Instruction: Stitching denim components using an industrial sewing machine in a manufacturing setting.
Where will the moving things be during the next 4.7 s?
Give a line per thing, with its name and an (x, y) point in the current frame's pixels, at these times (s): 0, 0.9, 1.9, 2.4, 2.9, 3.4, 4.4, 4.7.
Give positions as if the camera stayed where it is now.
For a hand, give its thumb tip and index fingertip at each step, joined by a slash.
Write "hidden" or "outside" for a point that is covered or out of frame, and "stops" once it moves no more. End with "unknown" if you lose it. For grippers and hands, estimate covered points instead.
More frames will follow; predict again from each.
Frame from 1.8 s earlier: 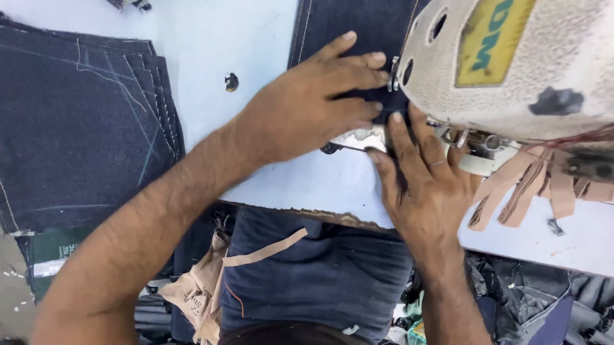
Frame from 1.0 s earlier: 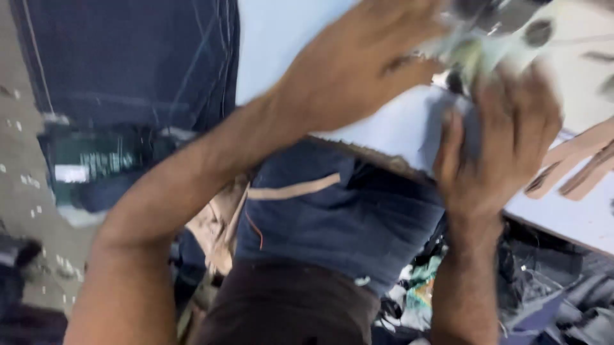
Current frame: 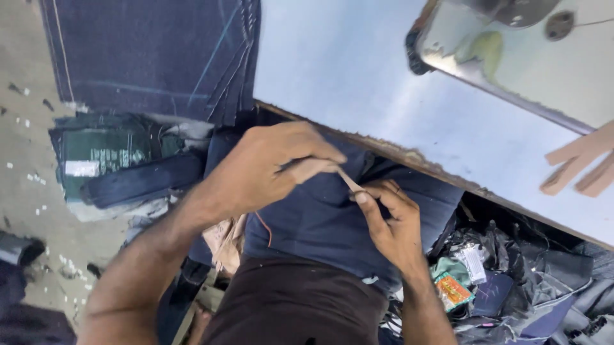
tan fabric strip: (336, 171) (472, 75) (424, 121) (452, 107) (479, 92) (462, 85) hidden hidden
dark denim pocket piece: (149, 48) (149, 48) (120, 39) (403, 100) (368, 107) (410, 140) (423, 115) (423, 115)
left hand: (327, 167)/(337, 160) (496, 10)/outside outside (353, 60)/outside (394, 44)/outside (413, 115)/(428, 97) (460, 23)/(477, 11) (469, 22)/(488, 5)
right hand: (359, 195)/(357, 195) (434, 110)/(471, 62) (414, 130)/(457, 74) (420, 142)/(460, 71) (437, 135)/(472, 72) (407, 135)/(451, 72) (419, 136)/(445, 87) (417, 137)/(440, 89)

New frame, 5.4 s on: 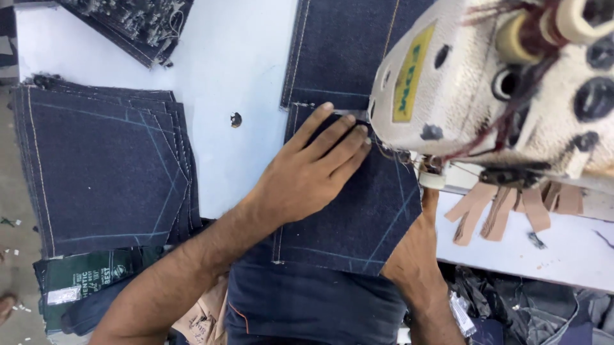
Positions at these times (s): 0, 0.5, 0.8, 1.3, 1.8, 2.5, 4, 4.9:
dark denim pocket piece: (350, 196) (340, 199) (336, 191) (338, 187) (342, 185) (354, 184) (367, 187) (352, 166)
left hand: (351, 168)/(362, 148) (349, 177)/(359, 151) (348, 171)/(360, 147) (349, 162)/(360, 140) (352, 161)/(365, 133) (322, 242)/(342, 226) (345, 241)/(351, 228) (344, 244)/(351, 227)
right hand: (345, 221)/(358, 171) (379, 203)/(395, 167) (355, 192)/(368, 158) (358, 184)/(370, 149) (360, 179)/(377, 144) (364, 265)/(370, 255) (356, 261)/(361, 250) (352, 262)/(366, 240)

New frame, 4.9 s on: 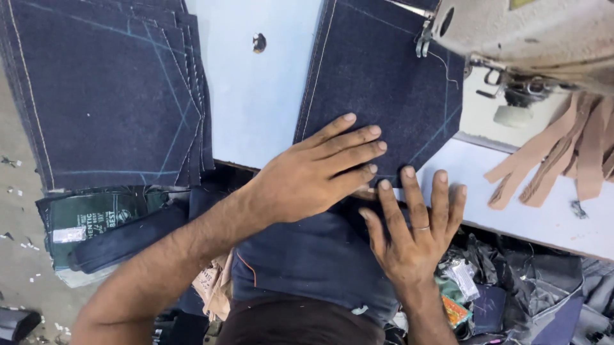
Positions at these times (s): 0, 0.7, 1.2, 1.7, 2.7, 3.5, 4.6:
dark denim pocket piece: (382, 91) (377, 26) outside outside outside stops
left hand: (360, 188)/(369, 170) (377, 116)/(382, 99) (388, 45)/(393, 24) (391, 20)/(394, 2) (367, 131)/(376, 114) (429, 211)/(470, 162) (394, 79)/(417, 50)
right hand: (366, 209)/(383, 185) (377, 147)/(399, 118) (391, 90)/(419, 52) (394, 82)/(426, 46) (549, 107)/(560, 115) (427, 200)/(418, 187) (365, 149)/(379, 114)

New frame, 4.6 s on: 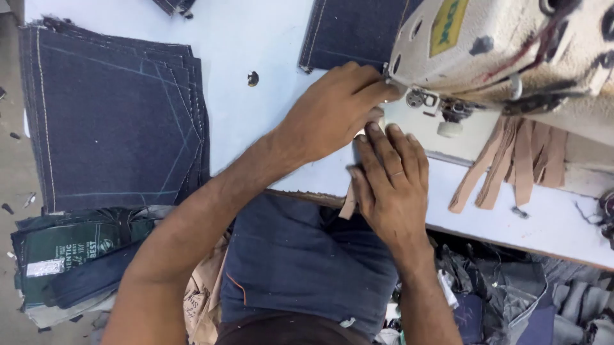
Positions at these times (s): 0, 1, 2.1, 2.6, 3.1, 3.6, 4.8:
tan fabric strip: (361, 168) (354, 183) (371, 128) hidden hidden hidden hidden
dark denim pocket piece: (113, 120) (114, 141) (342, 198) (345, 174) (345, 173) (346, 170) (347, 152)
left hand: (375, 115)/(391, 94) (101, 133)/(82, 123) (343, 163)/(351, 150) (360, 118)/(373, 107) (358, 117)/(368, 106) (358, 127)/(364, 117) (362, 134)/(369, 105)
right hand: (354, 169)/(364, 141) (354, 173)/(366, 140) (350, 178)/(365, 140) (345, 182)/(368, 144) (344, 182)/(365, 145) (342, 184)/(361, 146) (369, 150)/(381, 118)

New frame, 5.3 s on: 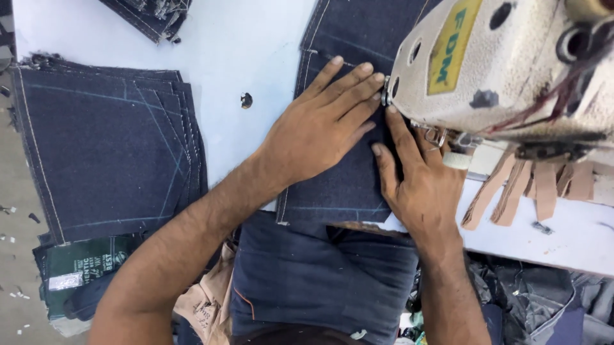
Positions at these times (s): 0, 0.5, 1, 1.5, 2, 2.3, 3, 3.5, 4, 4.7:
dark denim pocket piece: (350, 144) (371, 132) (371, 136) (368, 126) (370, 126) (373, 131) (371, 134) (365, 122) (357, 96) (351, 49)
left hand: (370, 127)/(375, 95) (355, 228)/(376, 177) (352, 218)/(368, 188) (354, 203)/(359, 189) (357, 209)/(359, 195) (358, 209)/(363, 197) (349, 207)/(360, 194) (340, 207)/(355, 191) (344, 181)/(357, 162) (356, 107)/(365, 96)
right hand: (377, 147)/(392, 108) (400, 205)/(404, 188) (399, 206)/(402, 199) (380, 234)/(396, 221) (360, 224)/(372, 210) (355, 226)/(370, 211) (360, 230)/(380, 213) (354, 228)/(371, 201) (355, 203)/(374, 173) (363, 137)/(387, 105)

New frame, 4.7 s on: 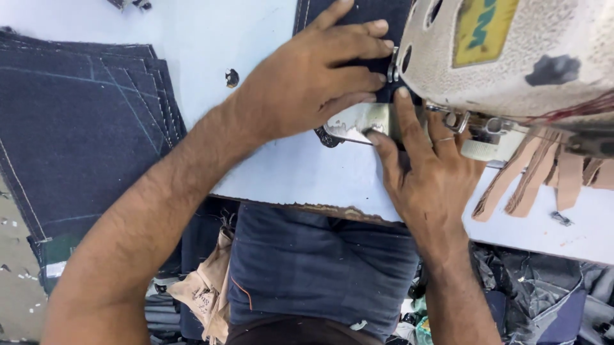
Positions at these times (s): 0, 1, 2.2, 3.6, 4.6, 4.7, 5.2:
dark denim pocket piece: (360, 29) (333, 2) stops
tan fabric strip: hidden hidden (557, 134) (544, 126) (549, 119) (550, 118) (542, 117)
left hand: (366, 99)/(376, 87) (351, 172)/(359, 153) (349, 188)/(357, 167) (526, 149)/(553, 106) (523, 142)/(566, 96) (524, 142)/(556, 102) (530, 133)/(529, 94)
right hand: (372, 134)/(402, 96) (536, 167)/(551, 161) (571, 137)/(574, 133) (546, 135)/(573, 119) (547, 127)/(579, 117) (547, 127)/(578, 118) (548, 129)/(581, 124)

